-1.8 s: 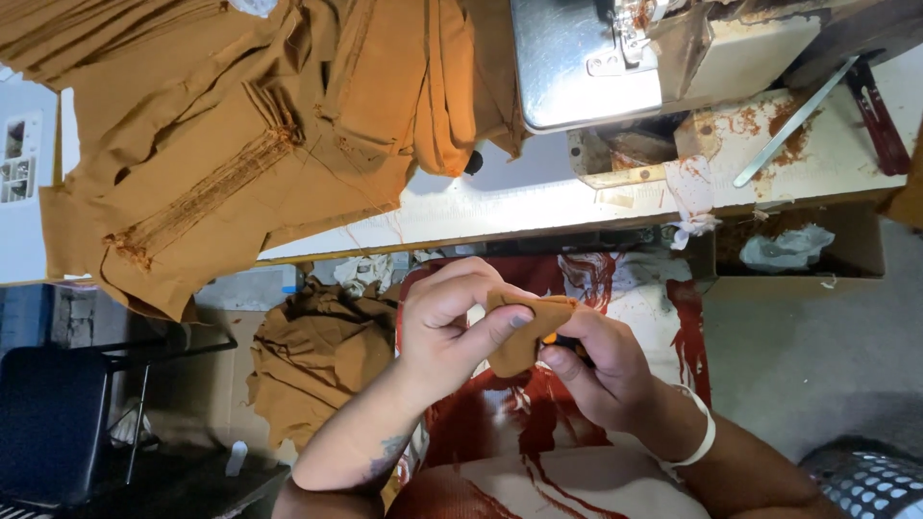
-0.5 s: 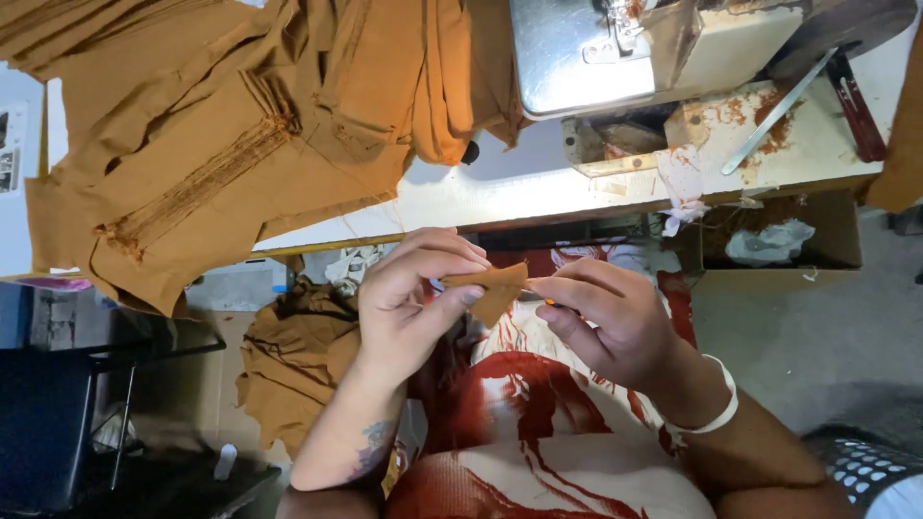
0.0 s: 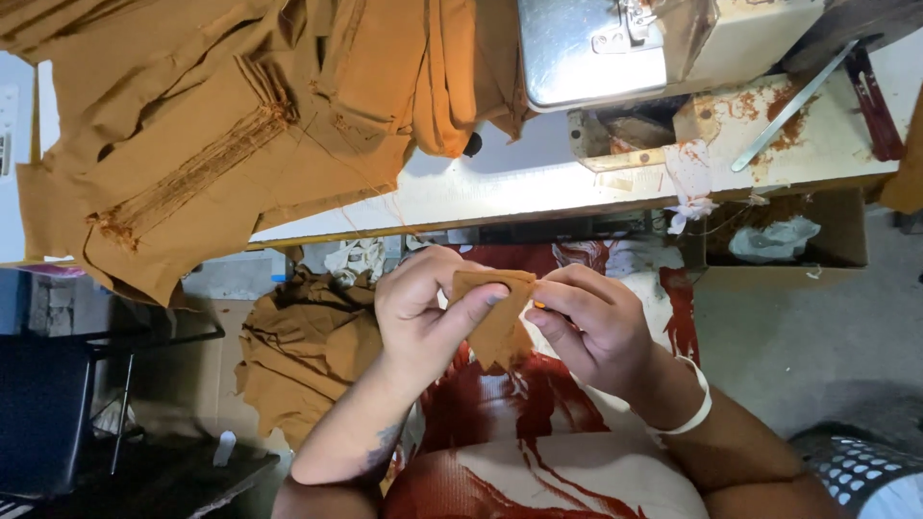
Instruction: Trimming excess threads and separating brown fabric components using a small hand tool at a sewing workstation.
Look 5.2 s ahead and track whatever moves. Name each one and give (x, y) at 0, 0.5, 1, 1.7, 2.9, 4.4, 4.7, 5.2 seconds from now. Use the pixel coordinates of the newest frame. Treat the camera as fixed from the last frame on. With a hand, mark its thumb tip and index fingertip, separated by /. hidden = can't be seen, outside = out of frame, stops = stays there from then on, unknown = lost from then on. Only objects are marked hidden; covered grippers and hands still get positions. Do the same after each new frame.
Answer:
small tool with black and orange handle: (539, 304) (552, 283) (345, 186) (249, 69) (302, 167) (592, 176) (587, 173) (581, 167)
brown fabric strip: (496, 314) (468, 299) (345, 261) (153, 152) (156, 135) stops
brown fabric strip: hidden hidden hidden hidden hidden outside (464, 72) (428, 54)
left hand: (508, 289)/(492, 278) (478, 280)/(468, 267) (377, 318)/(369, 277) (64, 187)/(52, 182) (320, 270)/(302, 241) (468, 106)/(474, 92) (478, 61)/(466, 57) (422, 109)/(461, 92)
right hand: (532, 308)/(523, 297) (530, 295)/(534, 280) (291, 222)/(302, 211) (245, 80)/(232, 49) (273, 171)/(249, 143) (564, 161)/(552, 161) (561, 159)/(548, 160) (553, 157)/(542, 154)

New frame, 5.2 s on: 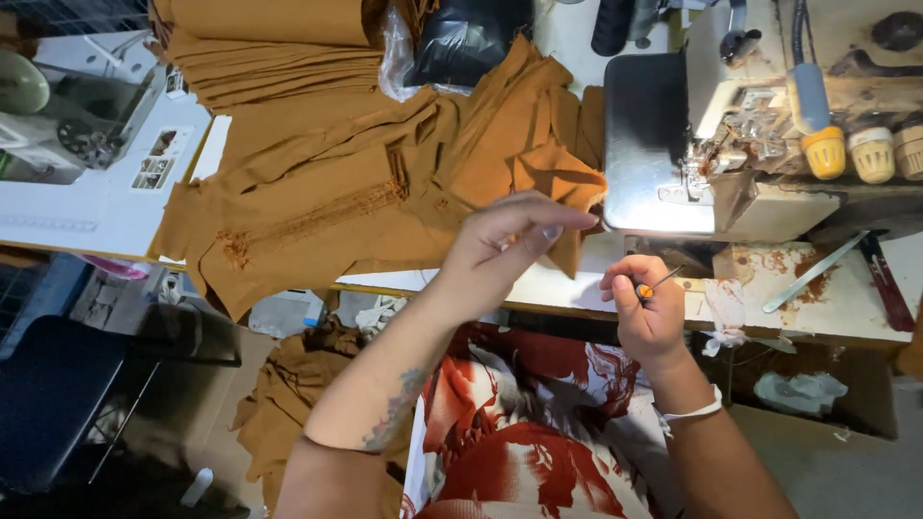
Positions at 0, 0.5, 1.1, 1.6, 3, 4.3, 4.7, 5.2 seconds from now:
small tool with black and orange handle: (645, 290) (652, 295) (646, 285) (573, 270) (591, 352) (593, 359) (609, 325) (592, 370)
brown fabric strip: (555, 187) (598, 345) (540, 275) (539, 276) (541, 341) (552, 325) (597, 358) (555, 335)
left hand: (552, 226)/(586, 222) (570, 362)/(597, 337) (546, 199)/(553, 196) (538, 201)/(539, 192) (543, 302)/(544, 309) (557, 284)/(571, 286) outside (549, 341)/(555, 313)
right hand: (621, 277)/(611, 272) (626, 278)/(618, 274) (625, 272)/(615, 265) (575, 282)/(570, 262) (586, 360)/(578, 334) (591, 368)/(581, 342) (607, 335)/(592, 312) (589, 380)/(578, 360)

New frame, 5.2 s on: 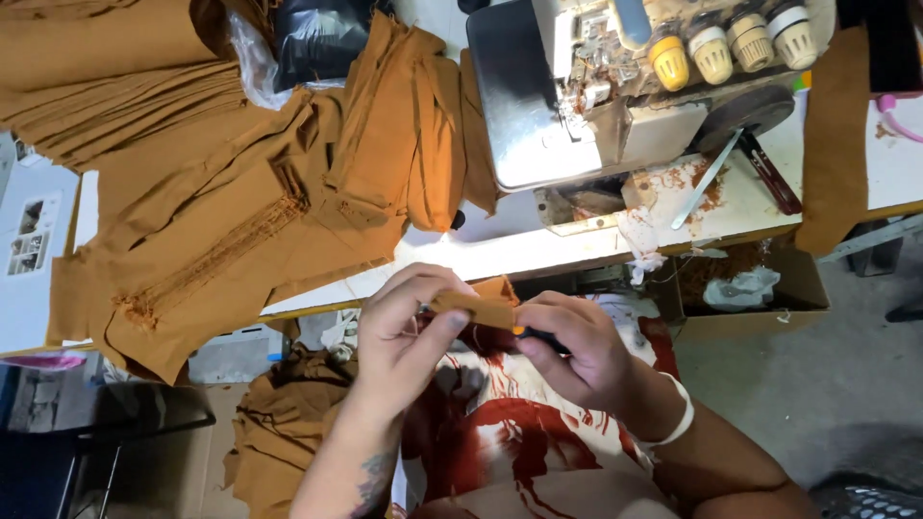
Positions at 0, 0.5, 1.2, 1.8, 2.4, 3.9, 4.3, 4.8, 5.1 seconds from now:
small tool with black and orange handle: (524, 332) (531, 334) (535, 330) (535, 331) (533, 333) (424, 350) (321, 248) (342, 207) (303, 193)
brown fabric strip: (480, 307) (481, 355) (479, 317) (492, 339) (486, 338) (449, 385) (362, 293) (282, 298) (209, 290)
left hand: (467, 316)/(469, 286) (467, 304)/(476, 290) (454, 295)/(460, 290) (474, 296)/(481, 299) (477, 295)/(476, 307) (435, 375)/(417, 338) (351, 381)/(361, 362) (190, 385)/(193, 384) (77, 349)/(83, 349)
right hand: (523, 342)/(509, 325) (530, 339)/(520, 320) (532, 339)/(519, 312) (531, 339)/(526, 317) (524, 337)/(519, 318) (385, 362)/(384, 360) (266, 264)/(271, 264) (300, 222)/(311, 217) (267, 207)/(277, 194)

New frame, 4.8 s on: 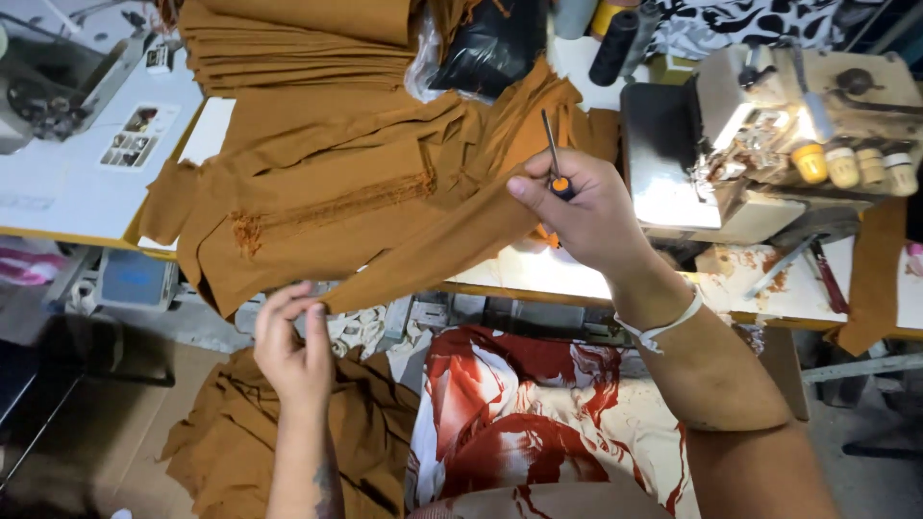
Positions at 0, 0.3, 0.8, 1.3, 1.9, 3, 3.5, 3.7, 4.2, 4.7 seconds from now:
small tool with black and orange handle: (558, 180) (489, 165) (404, 131) (520, 215) (701, 345) (668, 338) (668, 339) (663, 339) (650, 340) (647, 339)
brown fabric strip: (433, 248) (358, 222) (322, 170) (352, 170) stops
brown fabric strip: hidden hidden hidden (577, 165) (600, 191) (644, 326) (642, 325) (647, 321) (646, 323) (642, 312)
left hand: (315, 302)/(317, 303) (230, 236)/(231, 239) (224, 161)/(219, 174) (279, 159)/(243, 140) (557, 239)/(571, 235) (635, 309)/(625, 307) (645, 314)/(637, 312) (639, 303)/(635, 306) (658, 316)/(645, 329) (664, 320)/(649, 317)
right hand: (517, 182)/(521, 181) (456, 166)/(463, 160) (409, 137)/(408, 127) (472, 242)/(465, 217) (692, 352)/(687, 327) (666, 345)/(652, 322) (665, 345)/(655, 321) (663, 344)/(652, 321) (647, 346)/(638, 325) (637, 344)/(639, 324)

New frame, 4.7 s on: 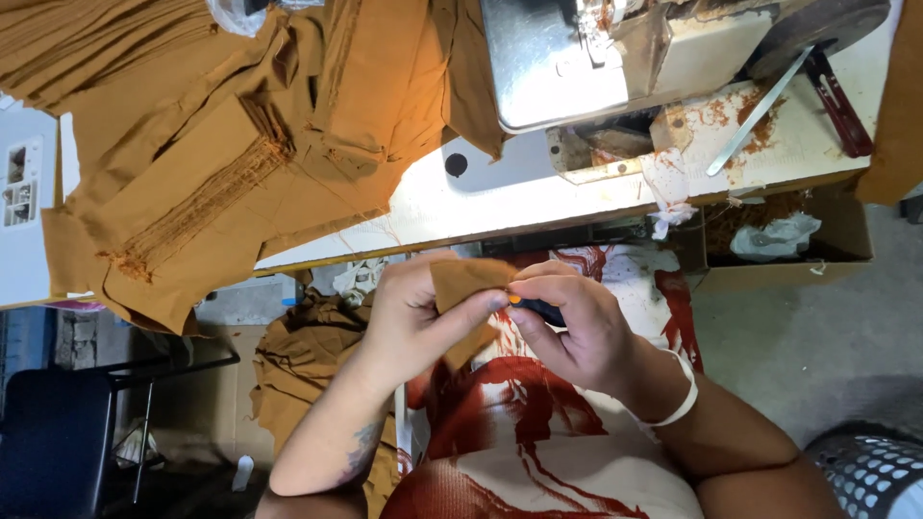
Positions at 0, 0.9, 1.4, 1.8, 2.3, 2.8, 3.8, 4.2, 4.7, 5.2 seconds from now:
small tool with black and orange handle: (521, 301) (514, 309) (514, 306) (514, 311) (489, 281) (489, 309) (506, 299) (504, 304) (488, 301) (358, 269)
brown fabric strip: (466, 296) (479, 313) (474, 311) (473, 319) (421, 325) (440, 295) (466, 286) (465, 291) (452, 301) (369, 318)
left hand: (507, 291)/(489, 292) (472, 278)/(476, 282) (470, 273)/(476, 271) (475, 279)/(476, 282) outside/(420, 511) (387, 301)/(415, 255) (461, 290)/(465, 283) (456, 281)/(467, 271) (444, 276)/(458, 265) (361, 282)/(336, 238)
right hand: (509, 310)/(508, 284) (506, 317)/(503, 295) (508, 315)/(507, 294) (507, 316)/(506, 300) (491, 294)/(483, 280) (490, 316)/(472, 294) (512, 303)/(497, 285) (505, 309)/(486, 293) (484, 309)/(473, 289) (331, 292)/(323, 271)

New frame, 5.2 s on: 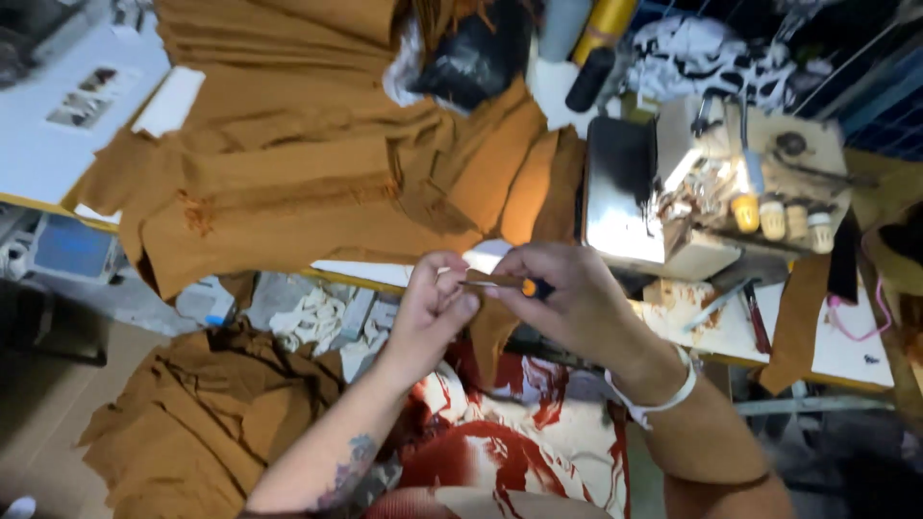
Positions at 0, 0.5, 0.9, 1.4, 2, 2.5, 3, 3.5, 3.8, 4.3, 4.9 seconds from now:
small tool with black and orange handle: (526, 287) (420, 126) (455, 107) (404, 124) (364, 148) (664, 431) (643, 398) (623, 367) (636, 367) (644, 385) (638, 378)
brown fabric strip: (490, 329) (392, 220) (333, 188) (274, 151) (289, 166) (298, 162) stops
brown fabric strip: hidden hidden hidden hidden (486, 168) (506, 171) (549, 202) (582, 320) (587, 325) (616, 353) (605, 394)
left hand: (480, 303)/(469, 265) (388, 323)/(403, 306) (217, 250)/(214, 221) (133, 142)/(144, 149) (191, 162)/(183, 168) (495, 238)/(508, 227) (527, 226)/(532, 215) (577, 319)/(577, 276) (586, 320)/(587, 272) (637, 367)/(642, 327) (628, 364)/(624, 358)
right hand: (494, 296)/(496, 279) (369, 125)/(370, 131) (420, 112)/(423, 114) (381, 127)/(391, 120) (377, 163)/(374, 156) (559, 331)/(549, 314) (644, 366)/(631, 339) (642, 382)/(623, 373) (657, 384)/(636, 376) (644, 387)/(630, 378) (640, 395)/(628, 385)

